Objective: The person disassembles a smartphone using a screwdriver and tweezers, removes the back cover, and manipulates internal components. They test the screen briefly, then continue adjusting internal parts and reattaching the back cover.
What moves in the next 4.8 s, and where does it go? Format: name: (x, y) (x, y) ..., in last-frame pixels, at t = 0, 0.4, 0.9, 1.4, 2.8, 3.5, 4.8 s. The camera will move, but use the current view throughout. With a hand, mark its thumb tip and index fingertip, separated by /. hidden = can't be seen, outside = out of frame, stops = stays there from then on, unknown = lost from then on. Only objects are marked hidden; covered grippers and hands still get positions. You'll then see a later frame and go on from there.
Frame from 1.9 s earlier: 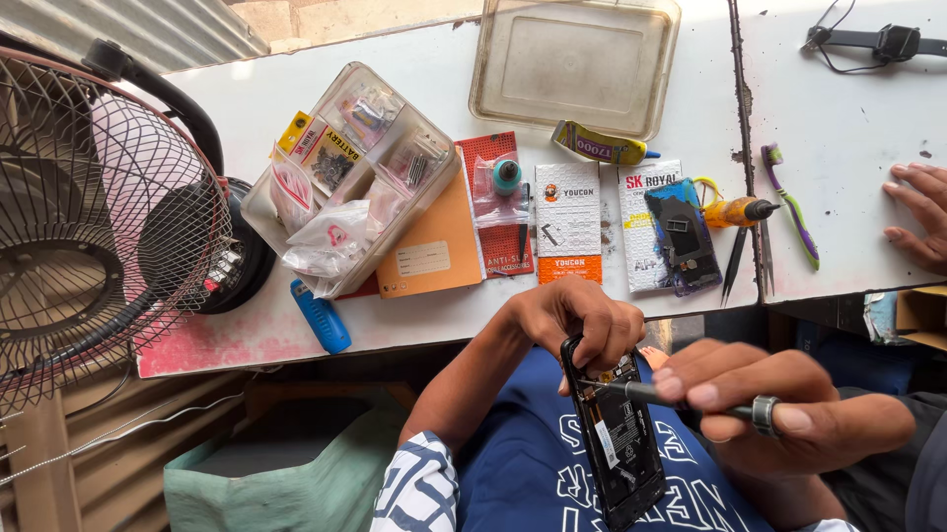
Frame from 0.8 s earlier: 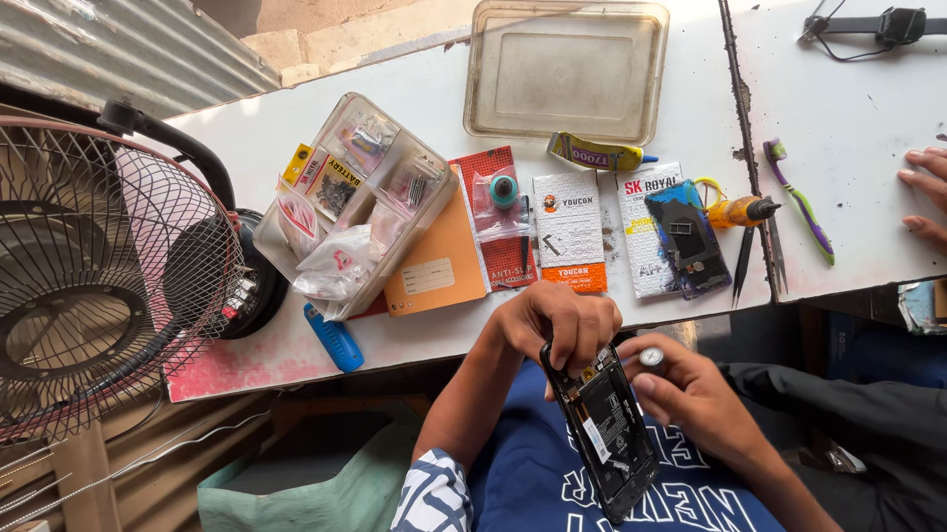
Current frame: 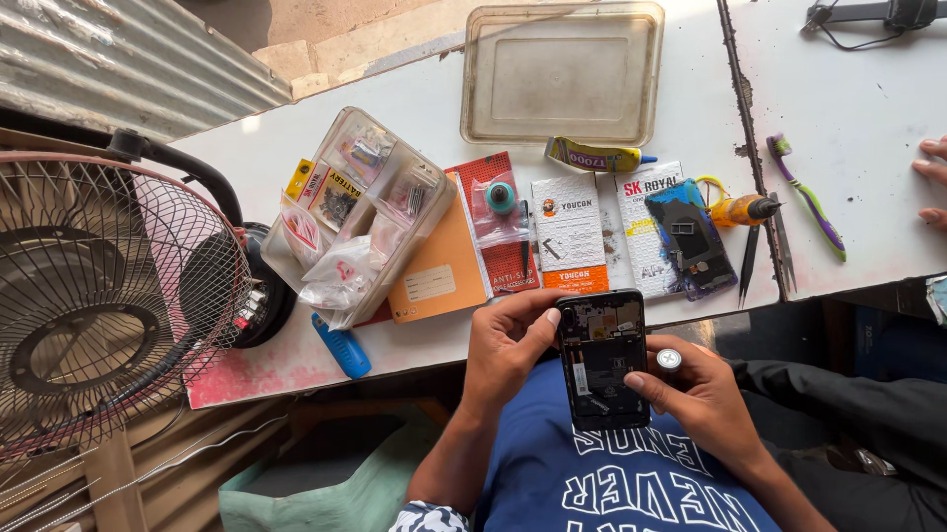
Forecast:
black smartphone with its back removed: (604, 359) (603, 365) (623, 391) (627, 394) (618, 371) stops
dark precision screwdriver with silver cap: (664, 362) (657, 366) (674, 341) (681, 349) (746, 285) (670, 310) (700, 309)
left hand: (555, 316)/(569, 297) (562, 320)/(571, 306) (608, 354)/(614, 333) (619, 360)/(629, 343) (597, 316)/(608, 305) (604, 309)/(611, 298) (602, 309)/(611, 300)
right hand: (633, 383)/(628, 352) (628, 385)/(625, 352) (640, 354)/(637, 329) (645, 364)/(646, 342) (727, 298)/(783, 256) (647, 323)/(707, 326) (721, 328)/(739, 308)

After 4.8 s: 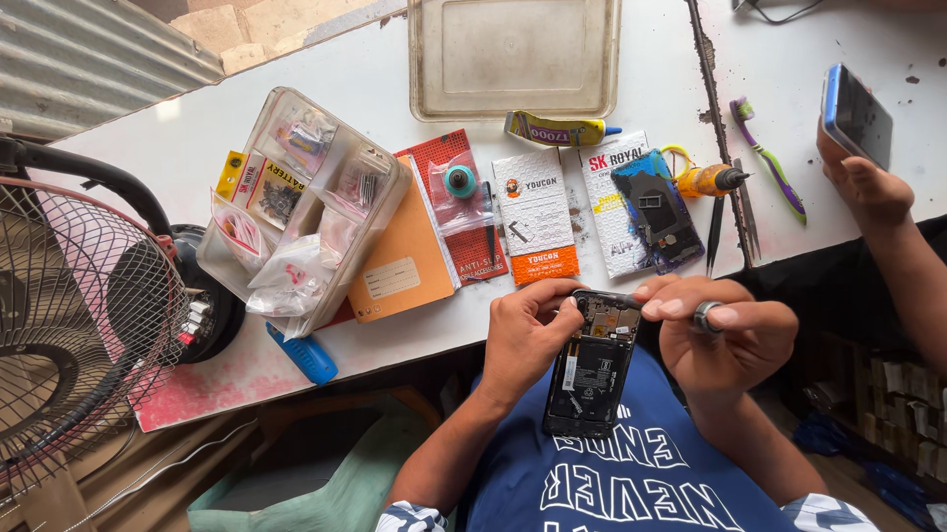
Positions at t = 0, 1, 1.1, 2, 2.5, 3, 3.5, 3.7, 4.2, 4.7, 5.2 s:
dark precision screwdriver with silver cap: (684, 310) (591, 244) stops
left hand: (576, 301)/(584, 289) (555, 301)/(566, 288) (555, 301)/(566, 288) (567, 310)/(577, 295) (570, 317)/(581, 304) (577, 325)/(585, 311) (580, 326)/(586, 312) (581, 326)/(588, 312) (583, 333)/(585, 288) (589, 337)/(595, 295) (589, 323)/(592, 305)
right hand: (703, 322)/(721, 300) (602, 252)/(602, 226) (593, 256)/(597, 228) (602, 319)/(594, 301) (612, 330)/(599, 308) (611, 338)/(601, 318) (612, 341)/(602, 318) (611, 341)/(602, 317) (609, 332)/(601, 310) (615, 333)/(604, 307) (606, 329)/(597, 311)

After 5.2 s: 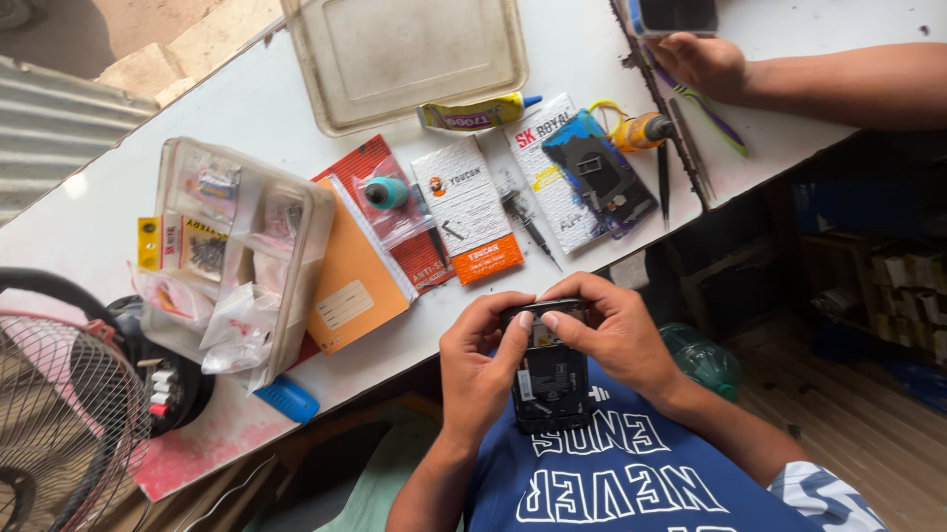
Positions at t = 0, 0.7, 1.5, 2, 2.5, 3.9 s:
black smartphone with its back removed: (550, 366) (523, 367) (508, 346) (509, 325) (526, 343) (530, 347)
left hand: (528, 322)/(529, 301) (490, 329)/(485, 302) (462, 316)/(453, 282) (460, 330)/(453, 274) (484, 384)/(490, 345) (510, 298)/(524, 282)
right hand: (551, 321)/(541, 303) (657, 216)/(656, 204) (569, 313)/(559, 265) (540, 379)/(519, 287) (546, 407)/(527, 290) (559, 316)/(498, 340)

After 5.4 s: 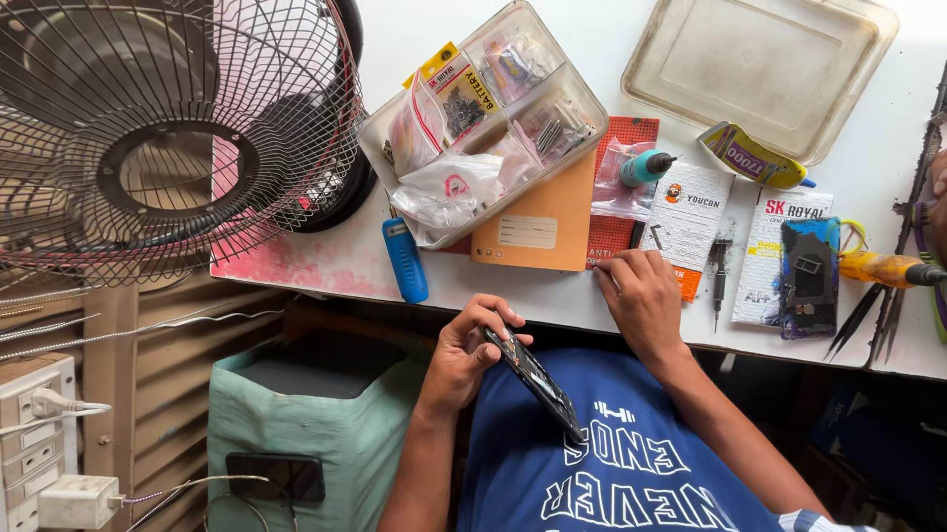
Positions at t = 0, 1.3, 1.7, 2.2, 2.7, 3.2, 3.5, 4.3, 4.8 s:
black smartphone with its back removed: (536, 381) (736, 311) (741, 309) (736, 317) (715, 330) (717, 369) (722, 371) stops
left hand: (493, 352)/(505, 338) (716, 302)/(703, 287) (710, 296)/(700, 285) (710, 299)/(700, 287) (713, 314)/(703, 303) (719, 314)/(700, 316) (729, 322)/(712, 317) (742, 340)/(725, 311) (741, 340)/(722, 310)
right hand: (598, 273)/(603, 265) (746, 320)/(756, 309) (749, 324)/(758, 302) (743, 325)/(755, 309) (719, 340)/(715, 326) (732, 348)/(685, 306) (735, 348)/(691, 307) (737, 350)/(691, 312) (736, 349)/(688, 315)

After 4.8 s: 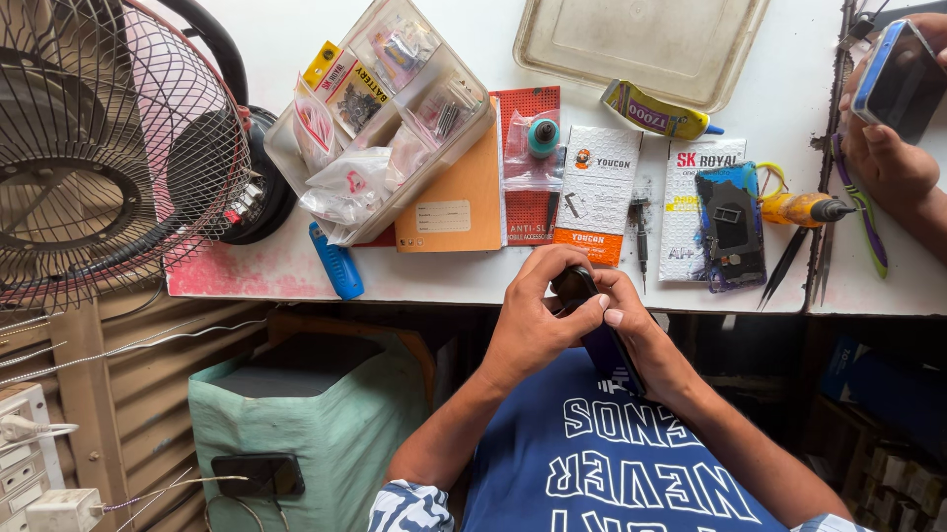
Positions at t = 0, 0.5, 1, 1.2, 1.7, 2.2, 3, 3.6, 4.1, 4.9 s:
black smartphone with its back removed: (601, 331) (600, 333) (599, 334) (599, 334) (599, 332) (601, 332) (614, 323) (633, 304) (636, 309) (645, 302)
left hand: (603, 301)/(588, 273) (604, 301)/(590, 269) (606, 303)/(590, 268) (605, 302)/(591, 268) (607, 301)/(592, 266) (609, 299)/(593, 264) (571, 269)/(598, 248) (626, 437)/(653, 380) (547, 373)/(564, 281) (616, 403)/(624, 332)
right hand: (610, 310)/(579, 281) (611, 309)/(582, 285) (612, 309)/(581, 286) (612, 309)/(583, 285) (612, 307)/(584, 283) (614, 305)/(586, 279) (660, 280)/(583, 276) (698, 267)/(600, 261) (703, 267)/(597, 256) (715, 264)/(616, 248)

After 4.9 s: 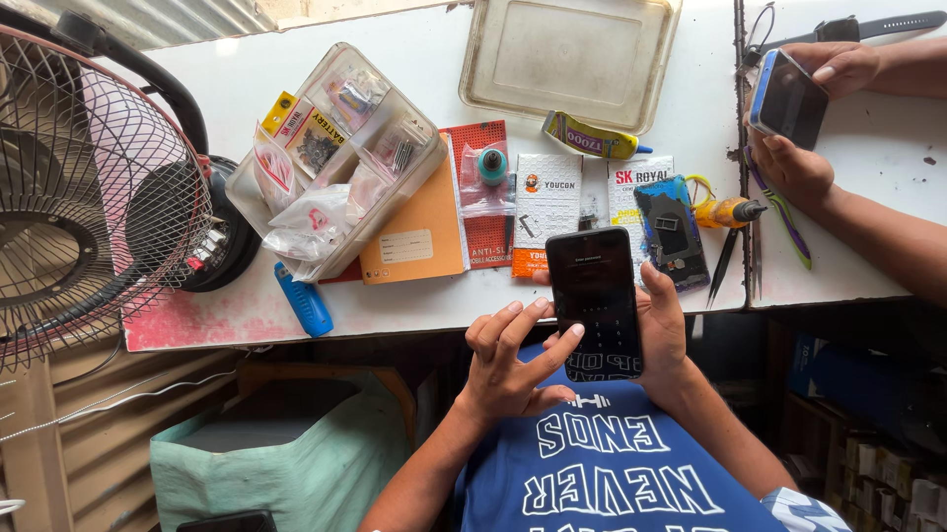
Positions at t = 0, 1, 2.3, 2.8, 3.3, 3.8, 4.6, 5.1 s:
left hand: (577, 401)/(578, 334) (602, 431)/(602, 365) (585, 423)/(586, 359) (553, 372)/(547, 296) (599, 413)/(598, 357) (603, 415)/(603, 356) (610, 423)/(613, 362) (586, 394)/(585, 336)

